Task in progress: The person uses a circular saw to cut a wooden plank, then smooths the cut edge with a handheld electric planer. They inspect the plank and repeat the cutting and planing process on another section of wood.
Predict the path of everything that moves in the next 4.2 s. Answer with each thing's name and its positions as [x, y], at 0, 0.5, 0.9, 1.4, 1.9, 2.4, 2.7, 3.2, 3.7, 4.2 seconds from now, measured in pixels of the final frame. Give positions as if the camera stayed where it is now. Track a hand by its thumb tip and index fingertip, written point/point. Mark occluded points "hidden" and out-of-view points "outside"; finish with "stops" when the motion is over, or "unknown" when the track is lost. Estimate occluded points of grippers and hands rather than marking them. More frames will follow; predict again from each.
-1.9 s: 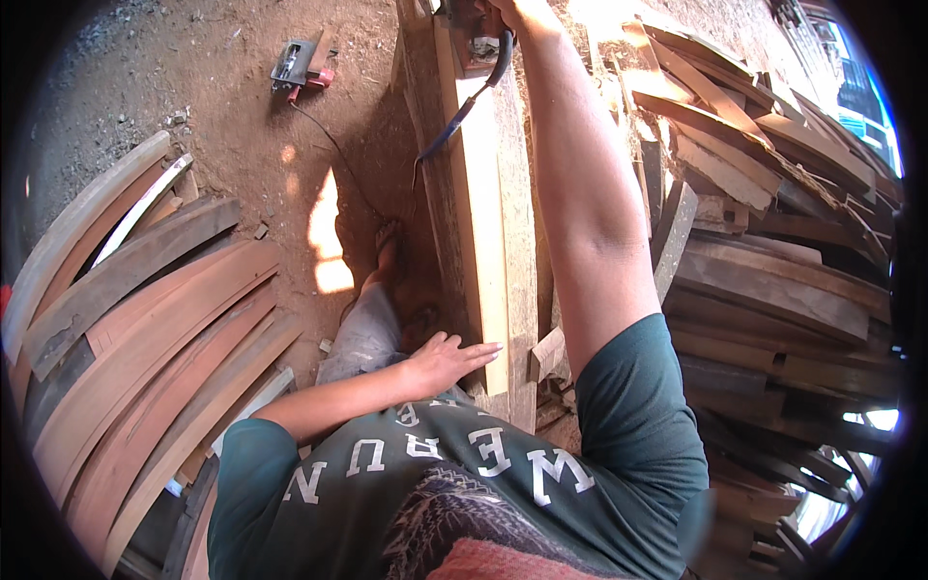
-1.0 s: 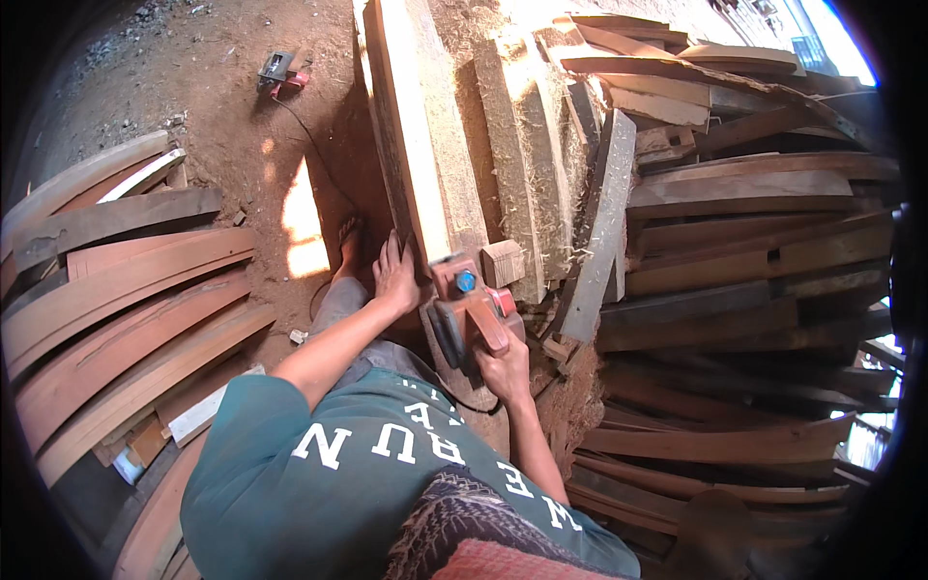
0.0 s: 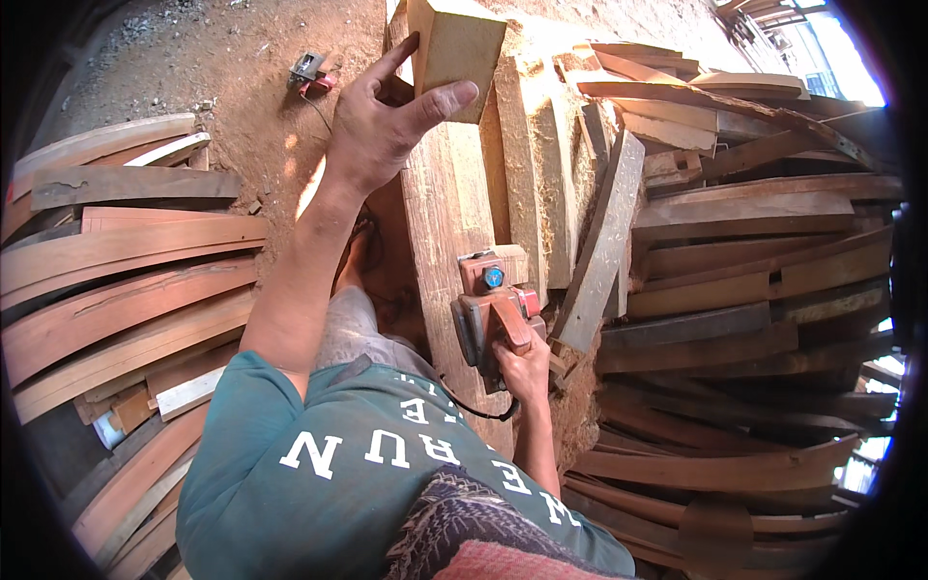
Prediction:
red electric planer with blue knob: [496, 304] [507, 303] [516, 299] [519, 275] [465, 178] outside outside [457, 206] [437, 68] outside
pale planed wooden plank: [450, 51] [384, 42] [367, 31] [430, 145] [425, 90] [423, 72] [426, 82] [423, 83] [427, 117] [423, 85]
left hand: [474, 98]/[422, 44] [423, 77]/[398, 63] [399, 67]/[378, 65] [437, 270]/[421, 220] [416, 292]/[430, 275] [401, 207]/[442, 190] [402, 208]/[441, 193] [408, 272]/[437, 264] [417, 250]/[449, 238] [397, 221]/[440, 203]
right hand: [497, 343]/[502, 325] [502, 337]/[510, 318] [508, 333]/[517, 315] [509, 309]/[519, 293] [468, 202]/[472, 197] outside outside [465, 241]/[468, 219] [446, 80]/[445, 79] outside

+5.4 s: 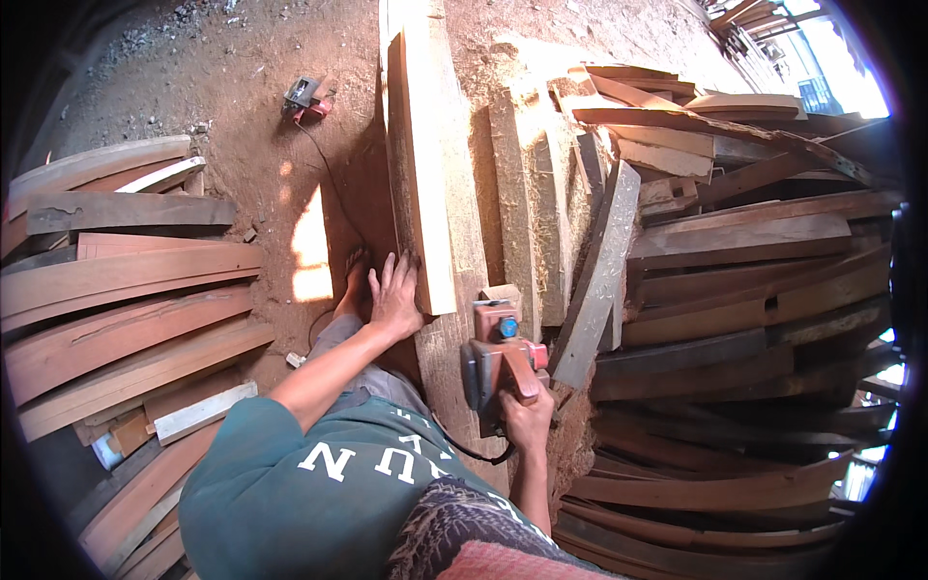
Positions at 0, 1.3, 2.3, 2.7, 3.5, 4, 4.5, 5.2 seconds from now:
red electric planer with blue knob: [505, 360] [509, 336] [491, 277] [447, 144] [428, 68] [427, 14] [446, 202] [543, 351]
pale planed wooden plank: [420, 167] [351, 79] [417, 162] [414, 100] [412, 72] [419, 106] [419, 114] [411, 132]
left hand: [424, 313]/[414, 258] [364, 151]/[355, 111] [420, 308]/[413, 251] [410, 297]/[433, 292] [392, 247]/[438, 246] [386, 253]/[433, 245] [384, 277]/[406, 250] [408, 227]/[431, 161]
right hand: [503, 389]/[509, 378] [505, 367]/[512, 351] [486, 309]/[493, 296] [449, 166]/[452, 160] [428, 77]/[433, 70] outside [452, 225]/[452, 208] [536, 373]/[542, 363]

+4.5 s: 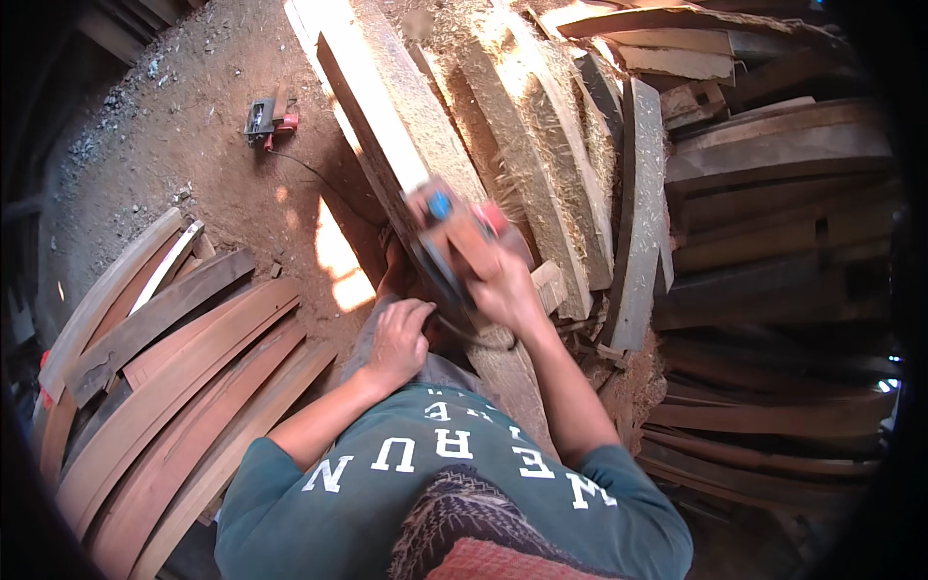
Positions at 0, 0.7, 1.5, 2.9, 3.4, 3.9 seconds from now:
red electric planer with blue knob: [455, 244] [595, 351] [569, 330] [344, 71] [321, 7] [425, 203]
pale planed wooden plank: [386, 152] [381, 215] [421, 217] [350, 122] [355, 120] [370, 127]
left hand: [420, 334]/[432, 303] [420, 365]/[414, 306] [469, 348]/[460, 302] [391, 289]/[432, 262] [393, 290]/[430, 264] [412, 328]/[404, 285]
right hand: [470, 270]/[464, 248] [590, 375]/[596, 361] [561, 361]/[567, 340] [351, 79]/[353, 62] outside [437, 230]/[435, 216]

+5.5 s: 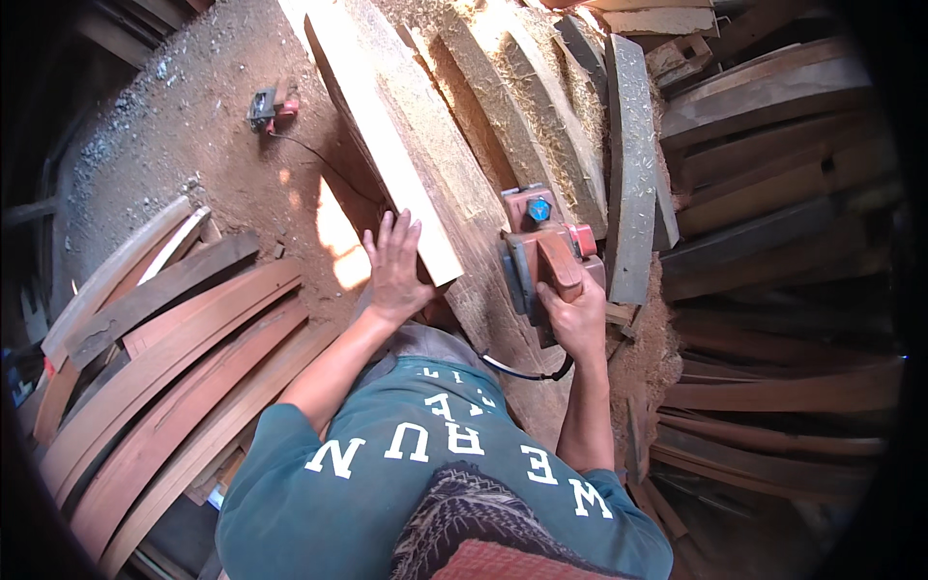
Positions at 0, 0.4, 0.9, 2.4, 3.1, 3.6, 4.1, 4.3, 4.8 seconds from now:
red electric planer with blue knob: [548, 254] [427, 206] [324, 16] [555, 315] [529, 307] [540, 294] [464, 287] [458, 283] [416, 198]
pale planed wooden plank: [384, 152] [360, 107] [360, 107] [387, 142] [343, 65] [391, 162] [378, 119] stops
left hand: [441, 282]/[416, 220] [368, 278]/[349, 237] [320, 236]/[308, 215] [454, 282]/[407, 226] [298, 207]/[245, 111] [444, 289]/[398, 232] [437, 277]/[435, 240] [440, 267]/[430, 237] [395, 178]/[390, 147]
right hand: [541, 284]/[549, 263] [431, 236]/[438, 225] [325, 2]/[331, 9] [554, 343]/[562, 327] [531, 336]/[536, 312] [538, 328]/[545, 308] [470, 325]/[473, 314] [462, 317]/[466, 308] [420, 229]/[426, 216]

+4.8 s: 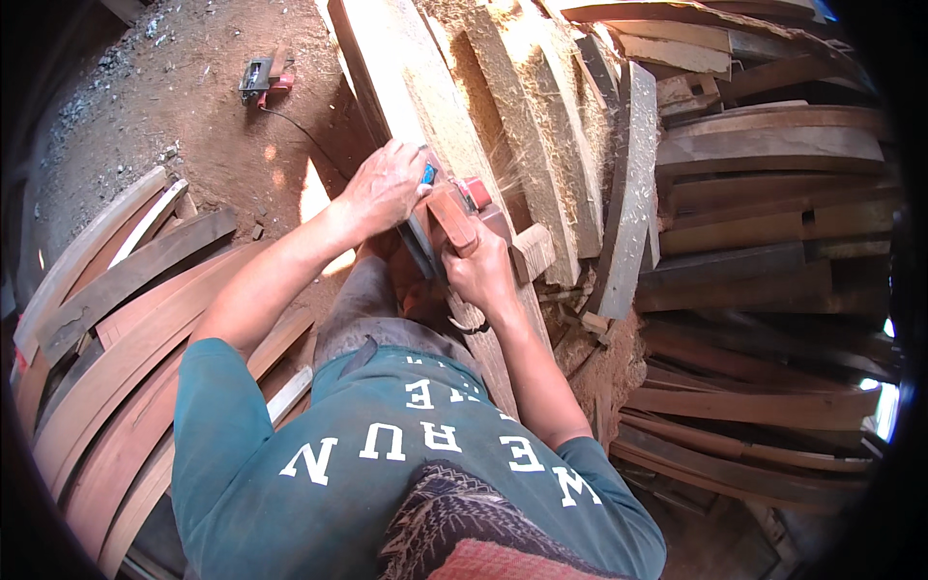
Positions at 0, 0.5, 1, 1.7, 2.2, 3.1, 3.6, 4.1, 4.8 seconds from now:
red electric planer with blue knob: [447, 213] [395, 86] [377, 34] outside outside [537, 375] [528, 364] stops
pale planed wooden plank: [389, 116] [389, 116] [389, 116] [389, 116] [389, 116] [411, 180] [433, 184] [444, 215] [413, 191]
left hand: [425, 190]/[424, 157] [334, 86]/[329, 60] [290, 235]/[288, 228] [284, 212]/[286, 211] [323, 198]/[318, 190] [446, 260]/[397, 222] [441, 278]/[419, 277] [420, 274]/[465, 250] [364, 238]/[433, 236]
right hand: [449, 246]/[453, 232] [400, 103]/[403, 93] [373, 31]/[375, 24] outside outside [535, 406]/[541, 388] [527, 397]/[533, 377] [531, 397]/[536, 380] [540, 394]/[554, 376]

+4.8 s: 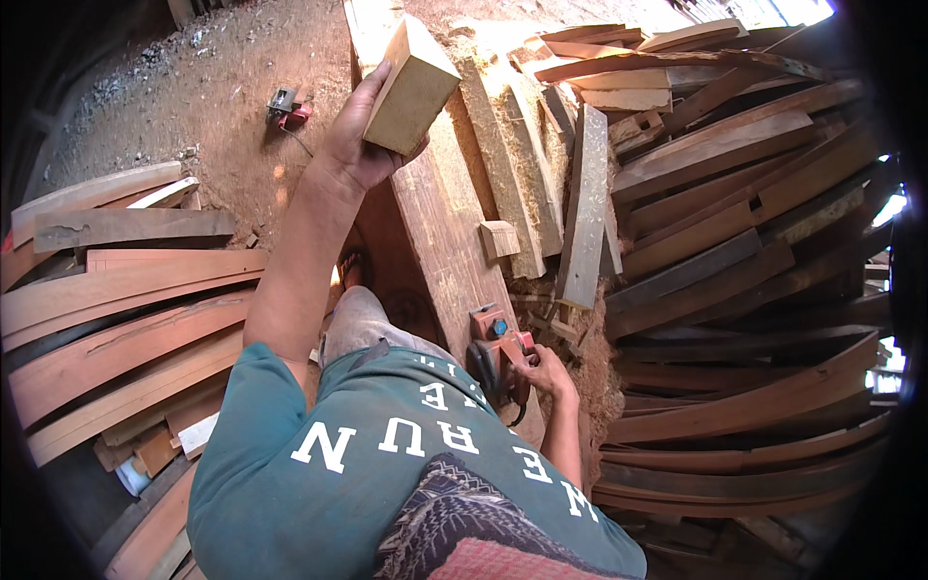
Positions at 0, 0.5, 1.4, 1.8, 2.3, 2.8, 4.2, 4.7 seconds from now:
pale planed wooden plank: [407, 87] [385, 174] [412, 159] [398, 114] [402, 131] [402, 117] [403, 129] [403, 129]
wooden marking gauge: hidden hidden hidden hidden hidden hidden [611, 230] [483, 216]
left hand: [383, 63]/[420, 81] [397, 266]/[363, 242] [435, 272]/[409, 242] [426, 191]/[399, 160] [415, 190]/[389, 159] [405, 178]/[380, 151] [498, 190]/[487, 165] [452, 183]/[447, 187]
right hand: [513, 367]/[527, 355] [503, 343]/[514, 334] [430, 299]/[455, 265] [419, 228]/[439, 199] [520, 252]/[526, 254] [519, 300]/[522, 298] [596, 293]/[598, 285] [536, 253]/[547, 234]

